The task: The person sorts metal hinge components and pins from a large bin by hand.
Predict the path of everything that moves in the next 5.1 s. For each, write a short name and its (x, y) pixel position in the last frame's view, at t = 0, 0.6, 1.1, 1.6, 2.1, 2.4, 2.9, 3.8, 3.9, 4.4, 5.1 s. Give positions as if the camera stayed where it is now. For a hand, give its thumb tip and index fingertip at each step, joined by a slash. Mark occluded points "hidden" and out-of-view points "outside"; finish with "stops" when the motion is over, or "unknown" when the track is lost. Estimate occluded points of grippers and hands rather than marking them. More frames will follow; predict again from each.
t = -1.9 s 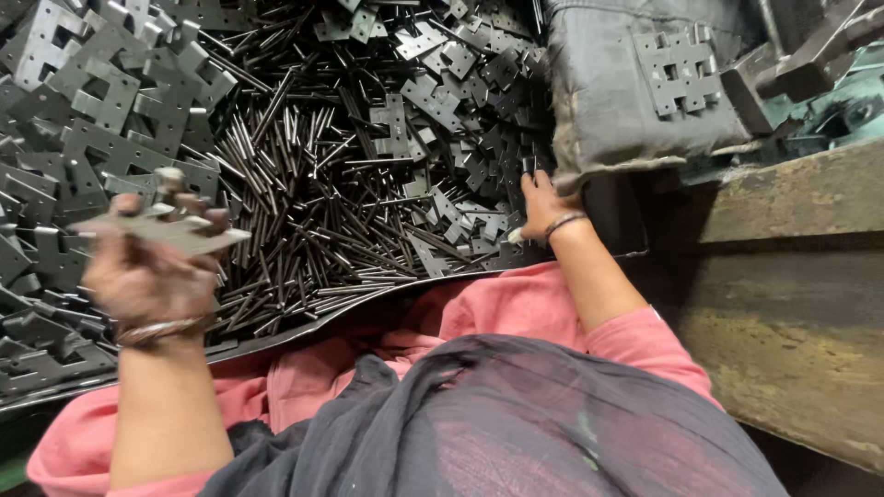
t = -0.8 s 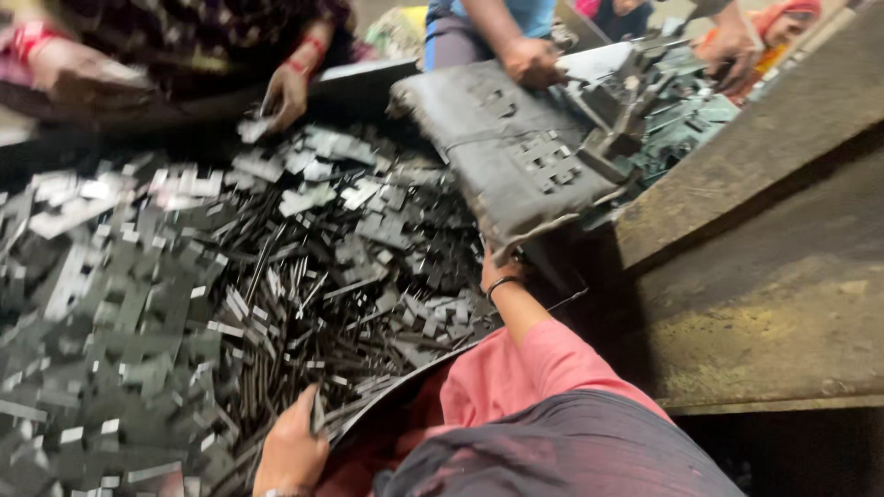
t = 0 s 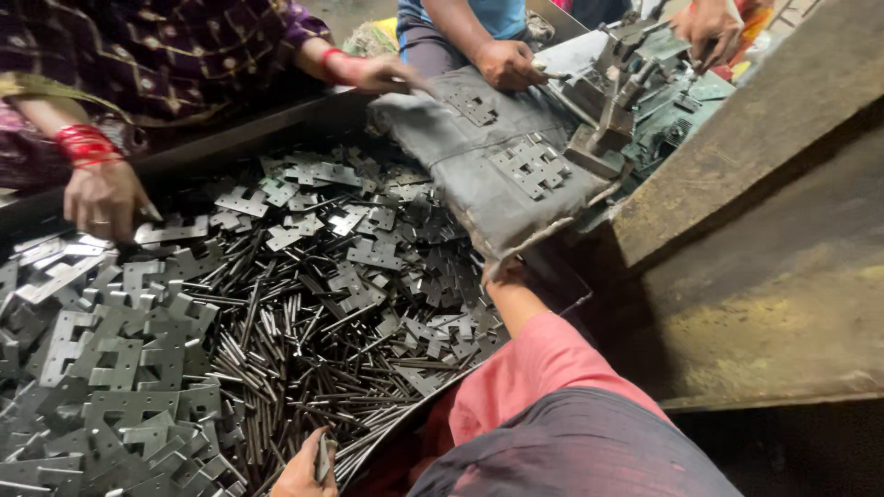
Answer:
steel hinge leaf: (323, 458) (337, 446) (336, 438) (336, 429) (330, 437) (329, 442) (330, 441) (276, 442) (276, 443) outside (238, 473)
notched steel hinge leaf: hidden hidden hidden hidden hidden hidden hidden hidden hidden (318, 333) (356, 365)
bunch of steel hinge leaves: hidden hidden hidden (465, 274) (476, 277) (480, 280) (457, 292) (308, 375) (310, 382) (319, 387) (319, 387)
steel hinge pin: hidden hidden hidden hidden hidden hidden hidden hidden hidden outside (235, 480)
left hand: (333, 453)/(324, 423) (332, 458)/(326, 424) (332, 452)/(325, 421) (337, 441)/(325, 409) (337, 436)/(322, 411) (338, 436)/(323, 412) (339, 438)/(324, 414) (262, 470)/(256, 466) (268, 469)/(258, 472) outside (226, 456)/(236, 429)
right hand: (486, 264)/(504, 264) (499, 275)/(507, 265) (510, 283)/(511, 269) (495, 299)/(491, 282) (508, 281)/(510, 264) (504, 285)/(511, 261) (484, 307)/(475, 281) (362, 361)/(343, 329) (364, 366)/(341, 332) (338, 379)/(287, 364) (359, 365)/(351, 359)

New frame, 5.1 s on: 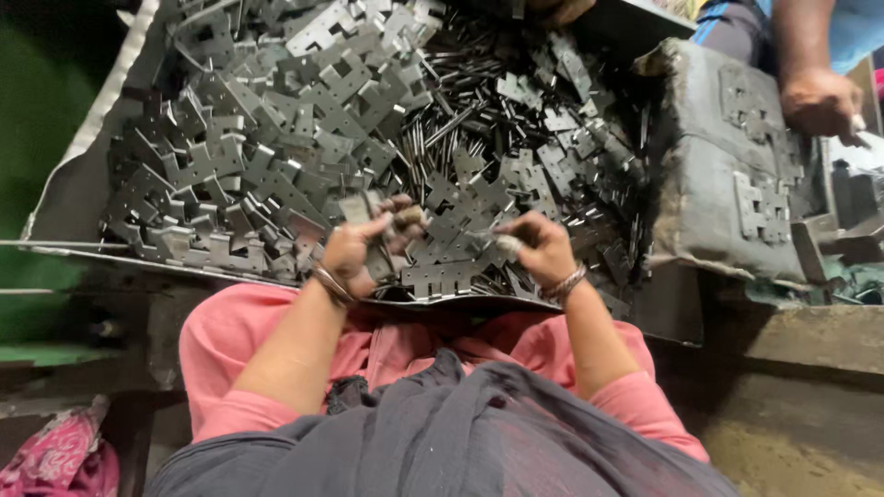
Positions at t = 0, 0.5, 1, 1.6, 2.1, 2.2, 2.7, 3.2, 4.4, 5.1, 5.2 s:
steel hinge leaf: (366, 232) (443, 265) (754, 171) (731, 171) stops
notched steel hinge leaf: (486, 237) (454, 272) (750, 177) stops
bunch of steel hinge leaves: (456, 228) (456, 228) (456, 228) (456, 228) (456, 249) (456, 253) (483, 212) (480, 207) (480, 207) hidden hidden
steel hinge leaf: hidden hidden hidden (263, 153) hidden hidden hidden (319, 207) (343, 204) (397, 215) (400, 226)
notched steel hinge leaf: hidden hidden hidden hidden hidden hidden hidden hidden (457, 182) (472, 196) (473, 183)
steel hinge pin: hidden hidden hidden hidden hidden hidden hidden (328, 208) (350, 200) (405, 220) (409, 222)
left hand: (387, 213)/(404, 201) (436, 229)/(453, 235) (311, 164)/(291, 154) (165, 137)/(251, 126) (402, 247)/(399, 244) (404, 248)/(397, 240) (334, 167)/(325, 170) (341, 170)/(349, 170) (344, 173)/(361, 172) (396, 192)/(406, 184) (402, 193)/(422, 187)
right hand: (508, 240)/(508, 230) (456, 277)/(449, 253) (753, 197)/(782, 168) (576, 203)/(579, 184) (441, 240)/(416, 226) (441, 237)/(411, 218) (432, 244)/(425, 237) (437, 259)/(422, 228) (455, 238)/(444, 206) (489, 209)/(488, 195) (489, 210)/(486, 195)

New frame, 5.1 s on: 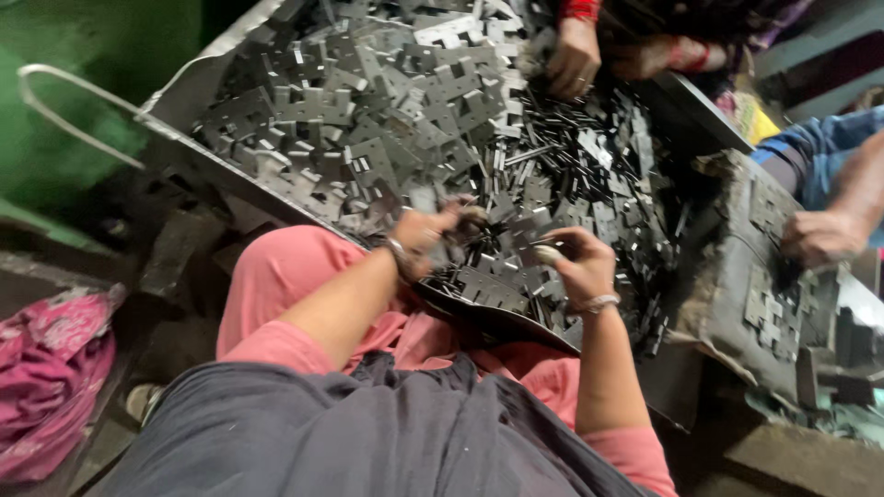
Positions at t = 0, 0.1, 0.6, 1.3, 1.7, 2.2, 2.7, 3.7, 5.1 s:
steel hinge leaf: (450, 229) (450, 240) (497, 262) (843, 324) (792, 322) (792, 322) (792, 322) hidden hidden
notched steel hinge leaf: (525, 237) (534, 227) (505, 267) (846, 331) (804, 334) (804, 334) (804, 334) hidden hidden
steel hinge leaf: hidden hidden hidden hidden hidden (386, 188) (437, 246) (469, 271) (802, 338)
notched steel hinge leaf: hidden hidden hidden hidden hidden (471, 240) (488, 233) (487, 271) (802, 346)
left hand: (460, 208)/(470, 205) (466, 212)/(484, 213) (503, 265)/(516, 243) (345, 187)/(308, 166) (367, 187)/(351, 169) (375, 131)/(400, 144) (426, 244)/(424, 239) (478, 237)/(504, 259) (463, 290)/(471, 245)
right hand: (537, 256)/(540, 243) (540, 257)/(542, 243) (500, 284)/(510, 245) (821, 341)/(861, 317) (704, 313)/(723, 293) (492, 282)/(510, 242) (498, 255)/(518, 223) (491, 299)/(478, 283) (811, 352)/(821, 338)

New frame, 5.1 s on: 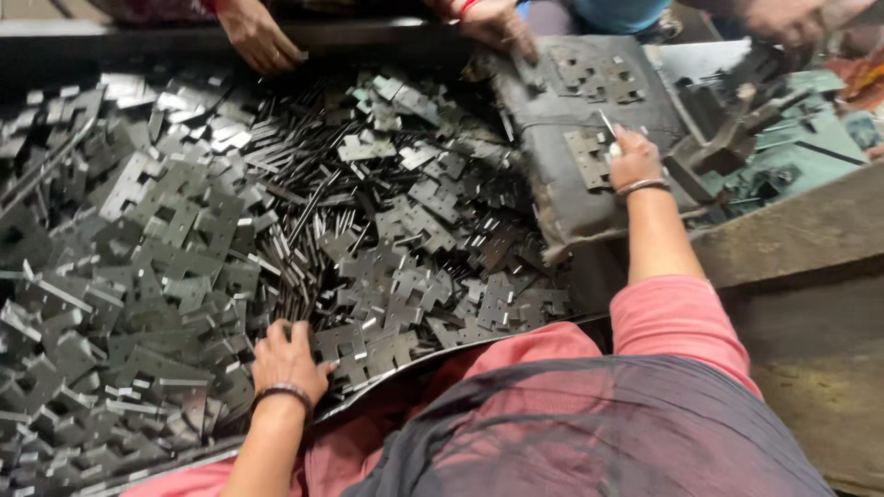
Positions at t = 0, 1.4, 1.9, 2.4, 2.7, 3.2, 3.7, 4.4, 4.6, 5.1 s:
steel hinge leaf: hidden (283, 346) (279, 349) (209, 363) (290, 377) (414, 287) (577, 127) (565, 142) (565, 142) hidden
notched steel hinge leaf: hidden (391, 314) (379, 287) (352, 301) (312, 373) (426, 297) (590, 133) (583, 145) (583, 145) hidden
steel hinge leaf: hidden hidden hidden hidden hidden hidden hidden (300, 377) (299, 380) (225, 338)
notched steel hinge leaf: hidden hidden hidden hidden hidden hidden hidden (319, 248) (334, 259) (432, 244)
left hand: (331, 365)/(301, 327) (286, 341)/(286, 341) (296, 363)/(283, 351) (274, 322)/(287, 311) (292, 321)/(323, 306) (202, 385)/(176, 359) (118, 360)/(106, 350) (289, 391)/(282, 381) (279, 391)/(284, 385) (246, 332)/(246, 329)
right hand: (617, 139)/(614, 122) (415, 299)/(410, 293) (417, 290)/(412, 268) (387, 307)/(377, 274) (351, 355)/(328, 320) (441, 286)/(424, 260) (558, 126)/(557, 99) (317, 288)/(310, 230) (330, 273)/(319, 245) (441, 234)/(438, 222)

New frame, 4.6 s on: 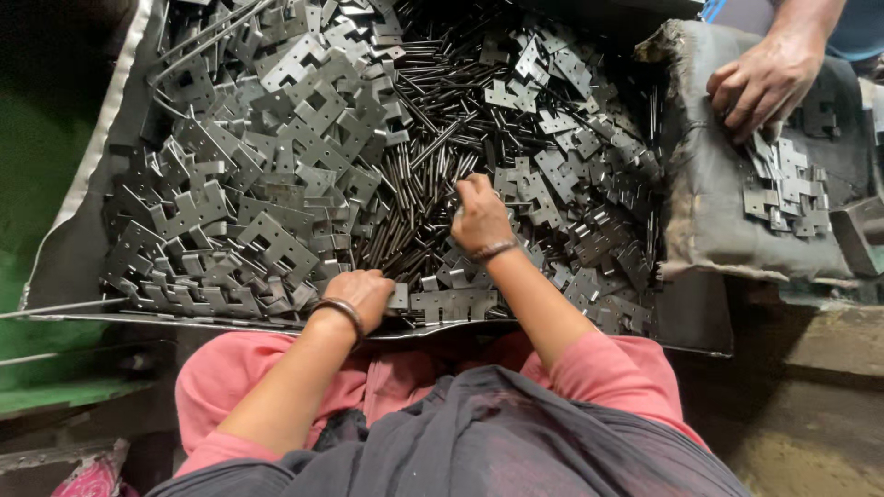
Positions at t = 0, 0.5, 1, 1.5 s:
steel hinge leaf: (396, 295) (360, 230) (403, 275) (480, 227)
notched steel hinge leaf: (467, 200) (563, 223) (453, 244) (492, 246)
steel hinge pin: hidden (366, 232) (409, 280) hidden
left hand: (378, 297)/(382, 294) (379, 233)/(379, 230) (407, 258)/(428, 239) (447, 282)/(435, 232)
right hand: (458, 211)/(459, 181) (577, 217)/(581, 204) (460, 252)/(445, 224) (503, 247)/(502, 212)

